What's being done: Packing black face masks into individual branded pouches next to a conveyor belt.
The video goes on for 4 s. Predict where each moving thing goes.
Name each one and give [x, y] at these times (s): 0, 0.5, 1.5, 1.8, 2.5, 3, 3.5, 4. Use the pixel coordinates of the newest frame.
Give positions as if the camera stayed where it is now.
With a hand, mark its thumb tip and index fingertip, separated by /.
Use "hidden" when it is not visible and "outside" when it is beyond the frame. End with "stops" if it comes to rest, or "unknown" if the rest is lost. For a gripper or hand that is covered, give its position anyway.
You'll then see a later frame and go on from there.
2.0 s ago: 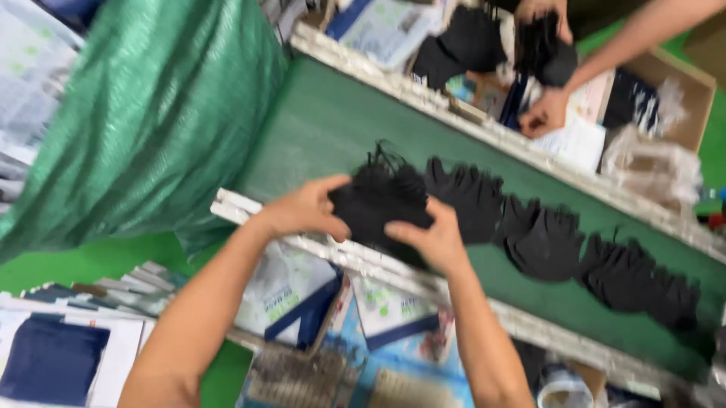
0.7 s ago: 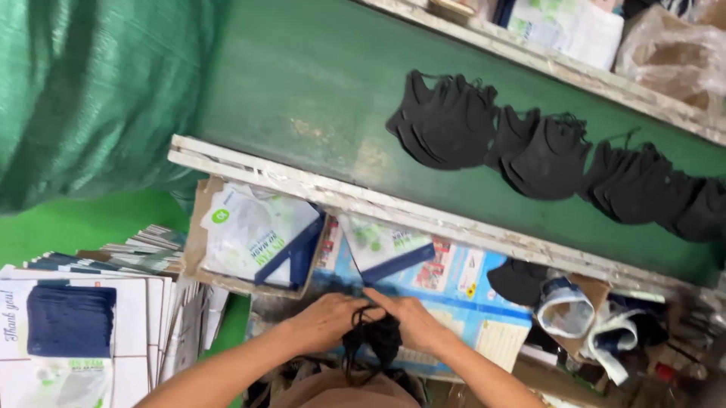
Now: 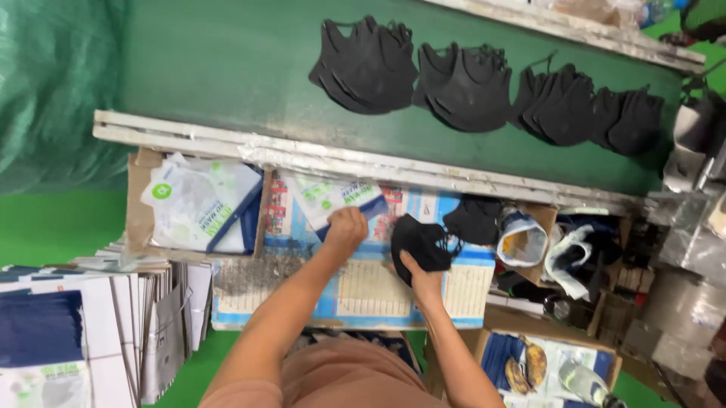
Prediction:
stack of black face masks: [421, 246] [401, 228] hidden hidden hidden hidden hidden hidden
white and navy mask pouch: [337, 203] [336, 210] [381, 306] [401, 331] [402, 319] [379, 309] hidden hidden
stack of black face masks: [465, 88] [465, 88] [465, 88] [465, 88] [465, 88] [465, 88] [465, 88] [394, 68]
left hand: [355, 223]/[351, 217] [368, 237]/[364, 227] [421, 341]/[410, 315] [406, 317]/[403, 301] [399, 311]/[394, 306] [361, 261]/[359, 257] outside [201, 202]/[200, 191]
right hand: [403, 254]/[407, 242] [384, 238]/[381, 228] [402, 313]/[399, 297] [422, 316]/[420, 299] [418, 323]/[419, 322] [438, 293]/[434, 305] [313, 127]/[351, 79] [370, 87]/[382, 53]

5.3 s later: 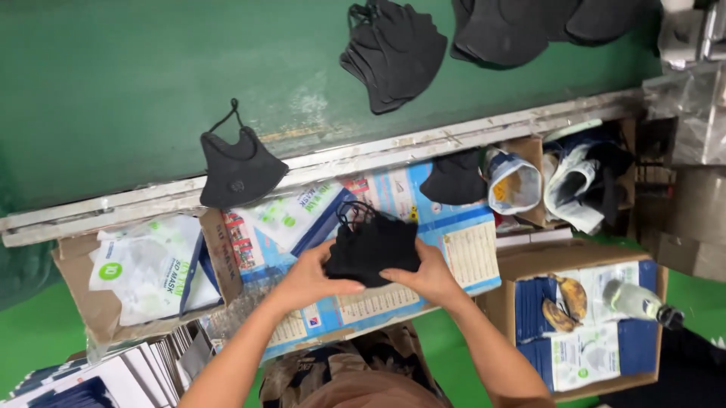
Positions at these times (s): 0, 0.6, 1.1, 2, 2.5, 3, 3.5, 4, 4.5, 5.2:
stack of black face masks: [372, 248] [374, 273] [496, 269] [369, 255] [367, 281] [361, 301] [395, 230] [400, 242] [378, 269] [393, 252]
white and navy mask pouch: [297, 219] [297, 219] [297, 219] [297, 219] [297, 219] [297, 219] [301, 213] [305, 224] [307, 226] [310, 249]
left hand: [357, 288]/[350, 239] [355, 275]/[366, 253] [228, 193]/[197, 198] [363, 305]/[350, 283] [361, 285]/[360, 259] [338, 277]/[350, 261] [323, 235]/[322, 228] [330, 248]/[334, 238] [337, 249]/[337, 244] [354, 265]/[349, 265]
right hand: [386, 274]/[397, 238] [376, 266]/[373, 243] [387, 261]/[393, 238] [386, 274]/[382, 263] [370, 274]/[365, 250] [368, 282]/[360, 252] [374, 243]/[374, 233] [383, 253]/[389, 241] [382, 264]/[381, 247] [372, 269]/[362, 261]

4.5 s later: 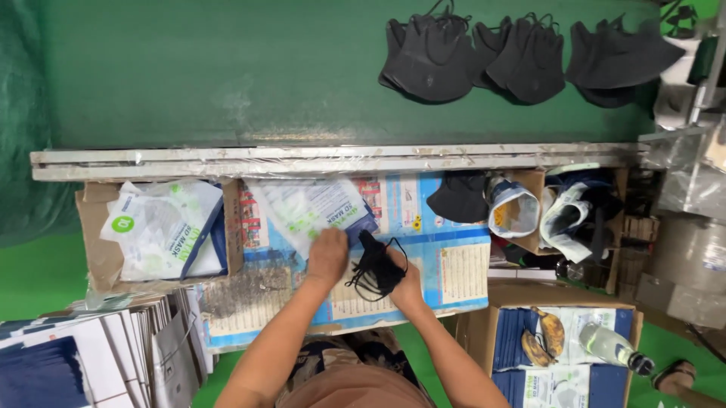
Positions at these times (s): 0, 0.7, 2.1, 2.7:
stack of black face masks: [378, 266] [395, 250] hidden hidden
white and navy mask pouch: [318, 215] [328, 220] [367, 303] [360, 301]
left hand: [341, 244]/[341, 238] [362, 247]/[357, 246] [373, 273]/[367, 266] [366, 285]/[361, 278]
right hand: [382, 263]/[383, 248] [372, 265]/[364, 257] [401, 299]/[408, 297] [383, 305]/[387, 300]

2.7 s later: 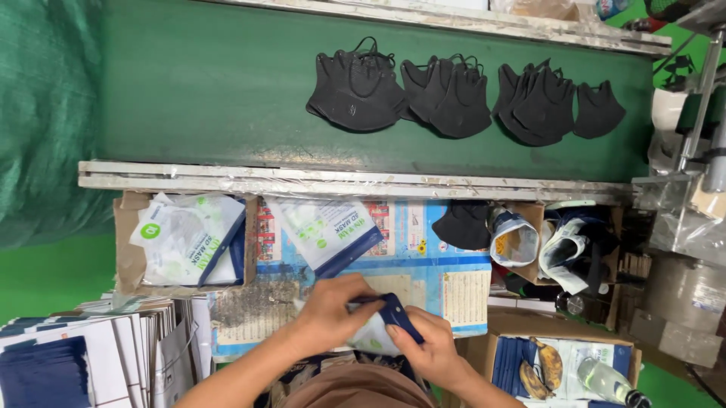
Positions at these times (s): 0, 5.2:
stack of black face masks: [357, 93] [370, 344]
right hand: [393, 330]/[396, 326] [368, 323]/[363, 301]

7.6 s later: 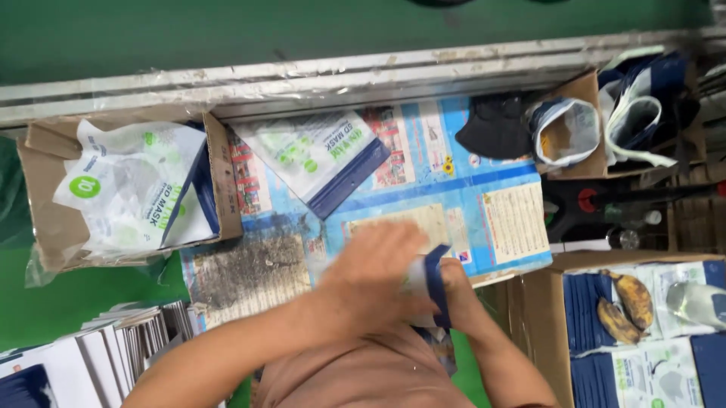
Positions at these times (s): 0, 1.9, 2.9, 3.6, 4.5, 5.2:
stack of black face masks: outside outside outside [363, 219] [375, 268] [383, 296]
left hand: [426, 299]/[422, 247] [93, 94]/[101, 93] [367, 223]/[350, 176] [360, 241]/[351, 213] [352, 291]/[355, 260] [368, 293]/[378, 262]
right hand: [416, 284]/[411, 277] [421, 246]/[423, 253] outside [377, 247]/[378, 202] [396, 289]/[395, 244] [388, 288]/[388, 263]

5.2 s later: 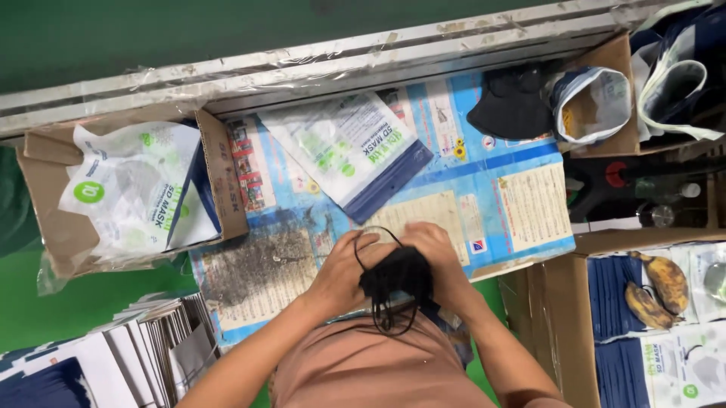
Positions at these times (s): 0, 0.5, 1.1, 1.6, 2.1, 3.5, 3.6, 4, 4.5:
stack of black face masks: [397, 281] [407, 291] [470, 198] [462, 199] [458, 207] hidden hidden hidden hidden
white and navy mask pouch: [349, 153] [349, 153] [345, 155] [331, 152] [333, 153] [409, 272] [408, 267] [404, 269] [419, 257]
left hand: [381, 279]/[390, 247] [385, 291]/[406, 261] [375, 203]/[379, 194] [384, 184]/[385, 174] [382, 187]/[382, 182] [421, 263]/[421, 249] [421, 254]/[419, 247] [417, 258]/[417, 251] [413, 239]/[404, 231]
right hand: [402, 273]/[402, 248] [405, 285]/[398, 240] [438, 204]/[433, 194] [428, 208]/[427, 195] [419, 206]/[419, 189] [436, 267]/[432, 242] [431, 265]/[436, 237] [419, 267]/[415, 254] [439, 265]/[444, 270]

